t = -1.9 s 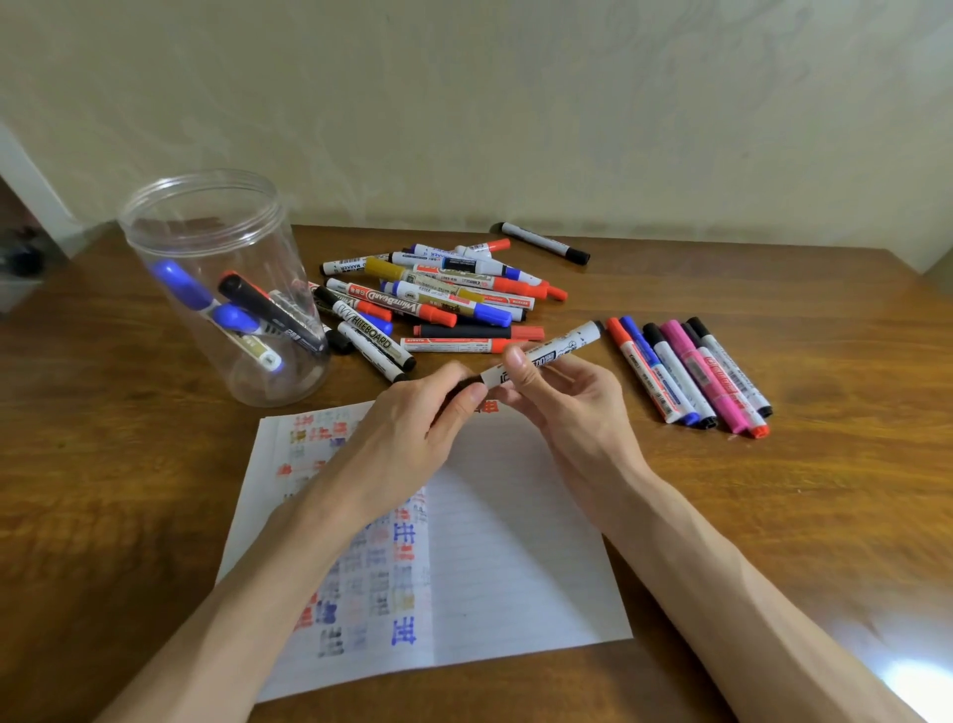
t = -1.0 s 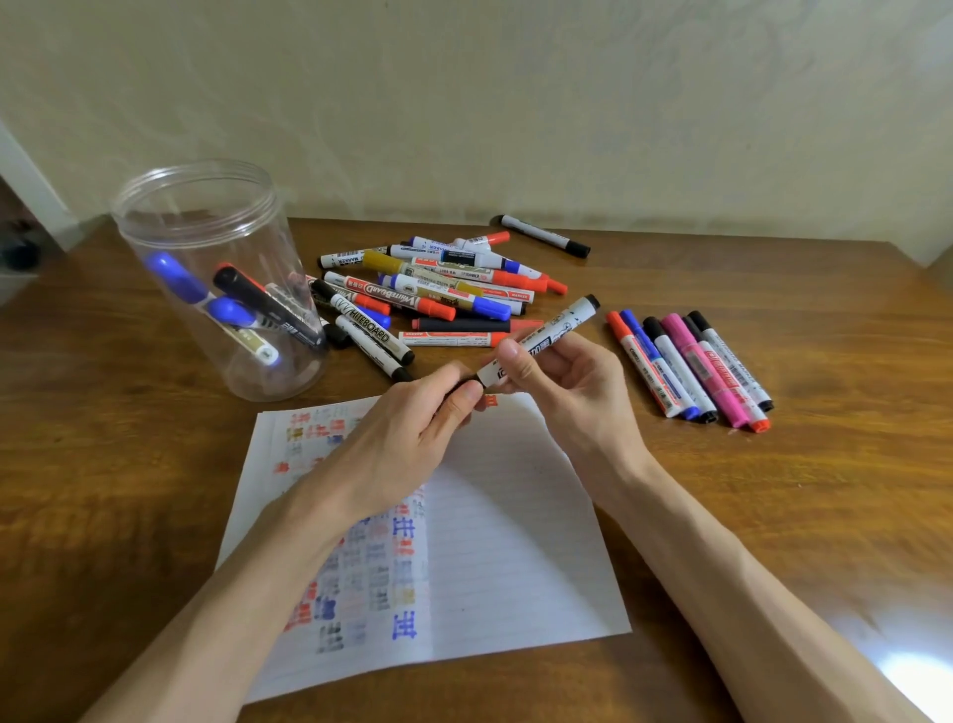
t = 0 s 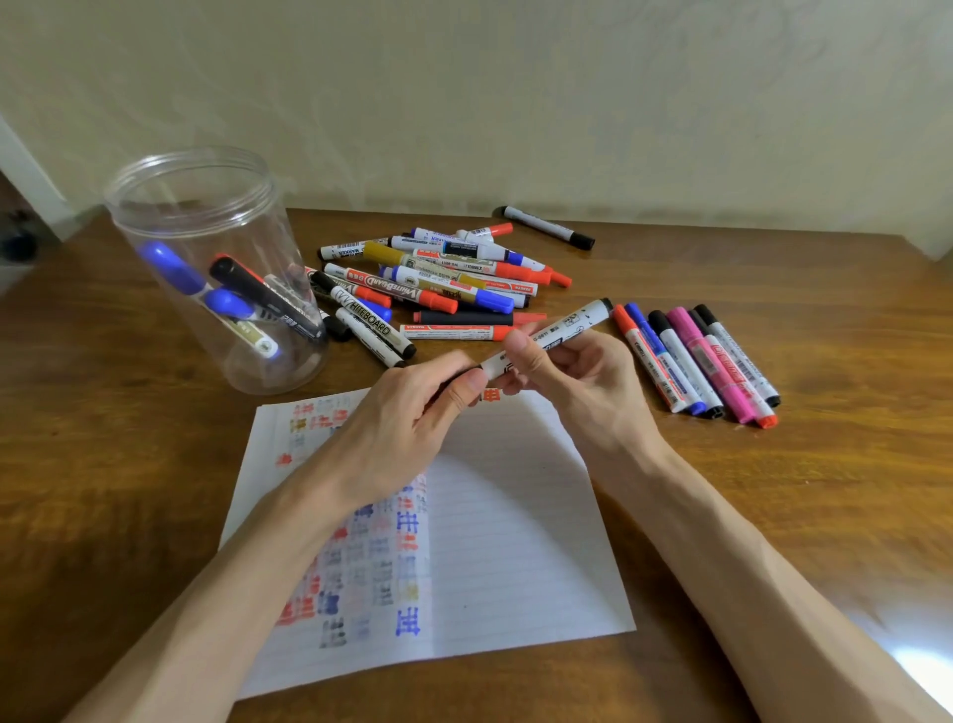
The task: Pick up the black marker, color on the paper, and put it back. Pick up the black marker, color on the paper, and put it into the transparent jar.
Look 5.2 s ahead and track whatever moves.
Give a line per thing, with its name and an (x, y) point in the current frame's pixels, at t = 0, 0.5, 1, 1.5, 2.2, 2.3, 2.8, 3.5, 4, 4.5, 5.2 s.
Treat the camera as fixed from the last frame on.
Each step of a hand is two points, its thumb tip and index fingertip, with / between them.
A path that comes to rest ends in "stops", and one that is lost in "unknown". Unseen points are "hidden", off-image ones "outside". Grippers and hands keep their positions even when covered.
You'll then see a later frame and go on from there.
white marker with black ends: (539, 340) (517, 351) (498, 375) stops
white marker with black ends: (371, 337) (371, 337) (371, 337) (373, 349) (413, 298) (443, 282) (534, 336) (532, 338) (543, 338) (530, 338) (538, 340)
black marker cap: (466, 361) (462, 353) (438, 376) (441, 375) (441, 375) (441, 375) hidden hidden hidden hidden hidden
black marker cap: hidden hidden hidden (399, 374) (382, 287) (390, 299) (464, 359) (467, 378) (466, 376) (465, 374) (471, 371)
left hand: (482, 371)/(474, 410) (443, 360)/(435, 313) (385, 335)/(406, 312) (388, 379)/(422, 347) (409, 295)/(386, 274) (423, 302)/(396, 283) (479, 362)/(482, 354) (482, 382)/(490, 394) (487, 378)/(507, 406) (483, 381)/(487, 382) (478, 370)/(470, 403)
right hand: (519, 342)/(508, 354) (556, 347)/(539, 328) (517, 370)/(509, 344) (516, 367)/(512, 339) (504, 353)/(507, 339) (497, 348)/(495, 344) (512, 327)/(496, 367) (497, 346)/(489, 369) (507, 341)/(493, 370) (513, 334)/(499, 341) (513, 332)/(503, 348)

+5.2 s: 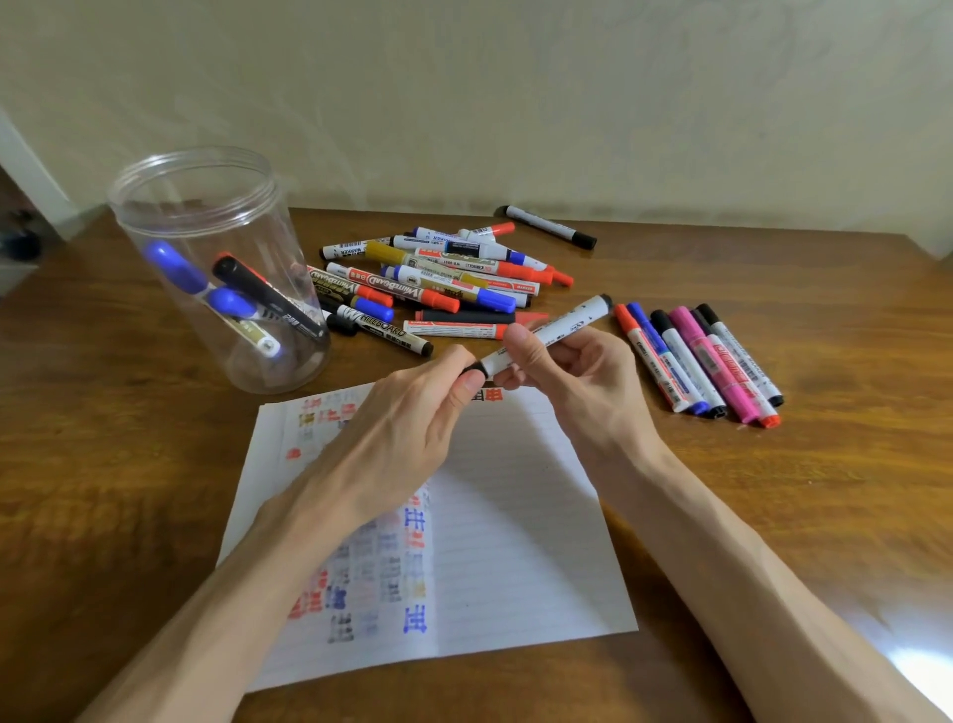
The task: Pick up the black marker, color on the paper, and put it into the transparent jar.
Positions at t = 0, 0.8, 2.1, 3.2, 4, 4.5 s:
white marker with black ends: (541, 338) (597, 318) (583, 339) (578, 340) (588, 339) (578, 340)
black marker cap: (474, 370) (448, 377) stops
left hand: (480, 368)/(472, 401) (441, 360)/(450, 386) (459, 395)/(459, 366) stops
right hand: (515, 331)/(506, 347) (563, 312)/(571, 345) (539, 350)/(545, 358) (532, 354)/(543, 365) (544, 353)/(549, 361) (529, 353)/(540, 359)

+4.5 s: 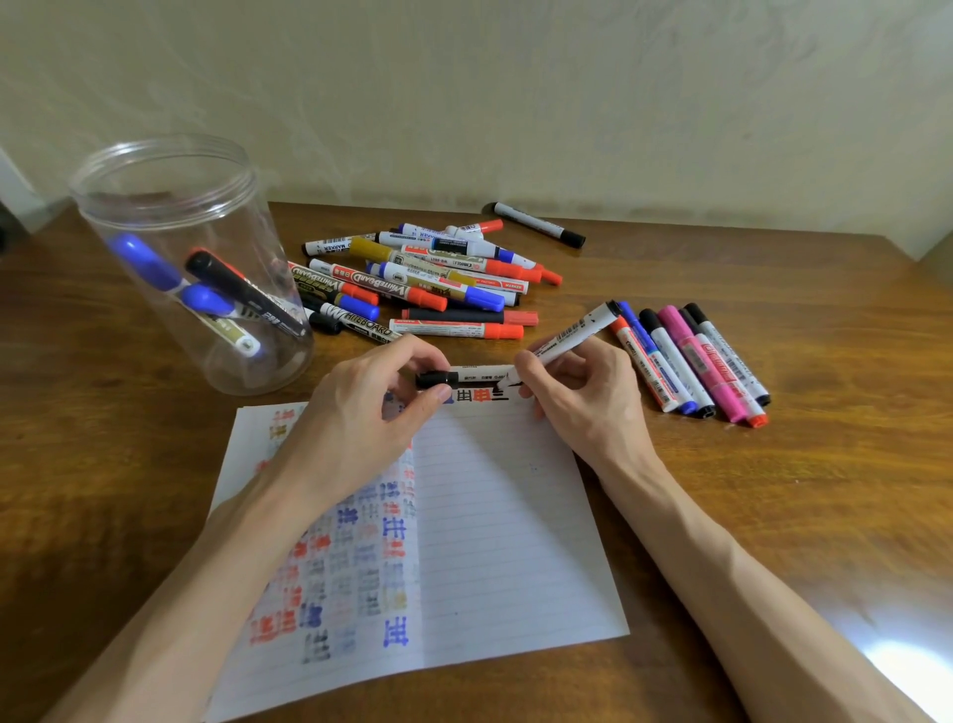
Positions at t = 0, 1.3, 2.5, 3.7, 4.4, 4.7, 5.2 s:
white marker with black ends: (567, 340) (573, 338) (532, 349) (497, 385) (370, 226) outside (186, 168)
black marker cap: (435, 380) (435, 379) (444, 375) (428, 373) (304, 152) outside (129, 71)
left hand: (449, 392)/(448, 369) (446, 389)/(446, 368) (454, 393)/(452, 364) (429, 375)/(448, 349) (318, 160)/(321, 137) outside (162, 101)/(139, 46)
right hand: (518, 353)/(529, 359) (529, 354)/(536, 362) (503, 354)/(499, 358) (497, 386)/(492, 384) (456, 395)/(457, 337) (400, 451)/(386, 400) (386, 483)/(372, 446)

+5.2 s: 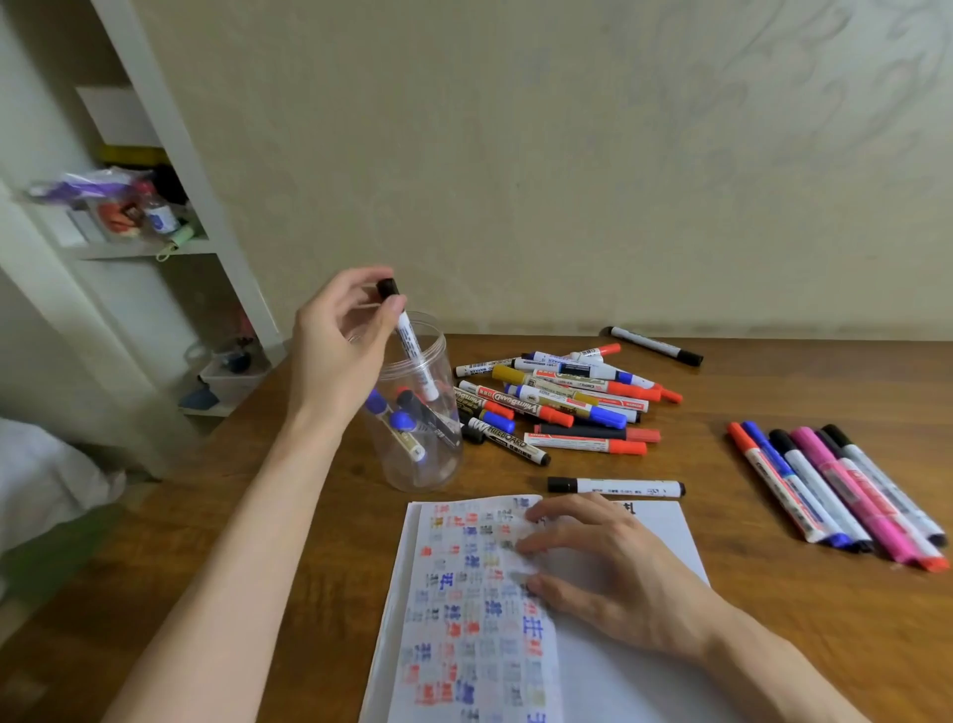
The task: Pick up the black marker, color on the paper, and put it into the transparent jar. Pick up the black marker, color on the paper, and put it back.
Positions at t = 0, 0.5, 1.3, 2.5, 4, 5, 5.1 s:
white marker with black ends: (616, 487) (616, 487) (616, 487) (651, 467) (654, 467) (640, 463) (640, 461)
white marker with black ends: (410, 341) (431, 372) (450, 417) stops
black marker cap: (561, 484) (561, 484) (561, 484) (591, 479) (591, 487) (581, 485) (582, 483)
black marker cap: (389, 291) (412, 326) (433, 399) stops
left hand: (402, 304)/(393, 275) (419, 330)/(404, 312) (398, 344)/(403, 329) (612, 491)/(610, 463) (597, 486)/(601, 503) (600, 496)/(585, 484) (600, 494)/(590, 486)
right hand: (532, 582)/(517, 547) (531, 582)/(516, 550) (535, 581)/(521, 550) (646, 440)/(639, 488) (627, 465)/(618, 484) (618, 449)/(614, 481) (619, 449)/(614, 481)

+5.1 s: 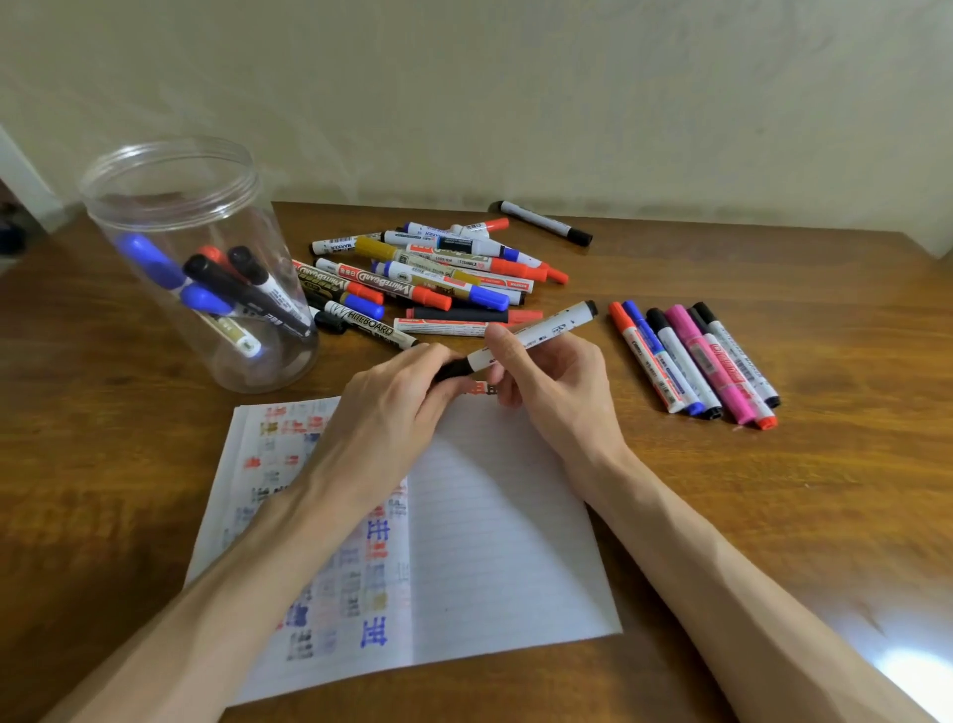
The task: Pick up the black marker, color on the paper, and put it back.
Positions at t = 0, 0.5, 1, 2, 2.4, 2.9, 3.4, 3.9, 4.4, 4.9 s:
left hand: (472, 378)/(464, 372) (463, 365)/(467, 384) (472, 375)/(480, 367) (472, 367)/(481, 372) (469, 361)/(459, 392) (472, 367)/(477, 402) (470, 364)/(466, 395) (474, 365)/(469, 391) stops
right hand: (496, 328)/(490, 364) (500, 337)/(495, 358) (502, 336)/(492, 349) (508, 332)/(495, 346) (501, 334)/(493, 359) (510, 342)/(492, 344) (509, 340)/(494, 351) (515, 336)/(501, 358) (507, 336)/(497, 371) (509, 333)/(498, 371)

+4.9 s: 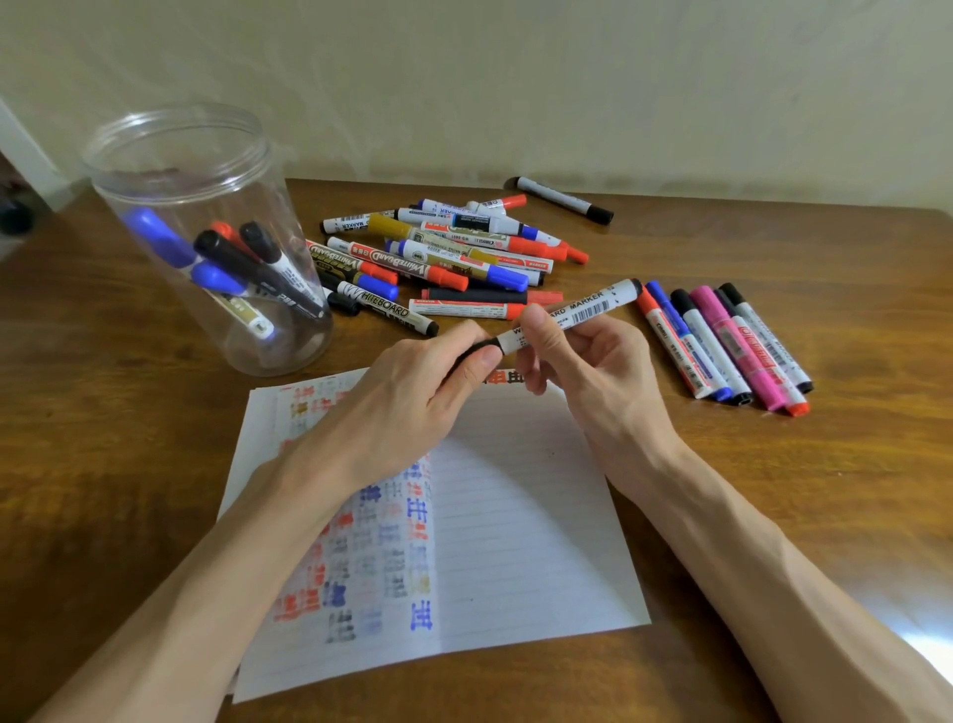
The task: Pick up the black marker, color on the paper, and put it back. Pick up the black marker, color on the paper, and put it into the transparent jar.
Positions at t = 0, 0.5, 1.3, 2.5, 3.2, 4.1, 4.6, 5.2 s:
white marker with black ends: (560, 321) (486, 337) (496, 371) (489, 371) (426, 339) (453, 331) (499, 335) (595, 336)
black marker cap: (484, 349) (510, 352) (552, 358) (563, 352) (581, 333) (479, 339) (484, 360) (459, 352)
left hand: (495, 349)/(497, 374) (509, 347)/(512, 283) (505, 368)/(487, 396) (507, 376)/(504, 396) (427, 339)/(425, 378) (485, 354)/(476, 308) (493, 371)/(475, 348) (472, 371)/(460, 349)
right hand: (532, 314)/(519, 354) (512, 333)/(514, 388) (531, 334)/(575, 391) (517, 337)/(559, 397) (589, 296)/(614, 366) (492, 350)/(492, 333) (513, 319)/(499, 332) (596, 285)/(573, 292)

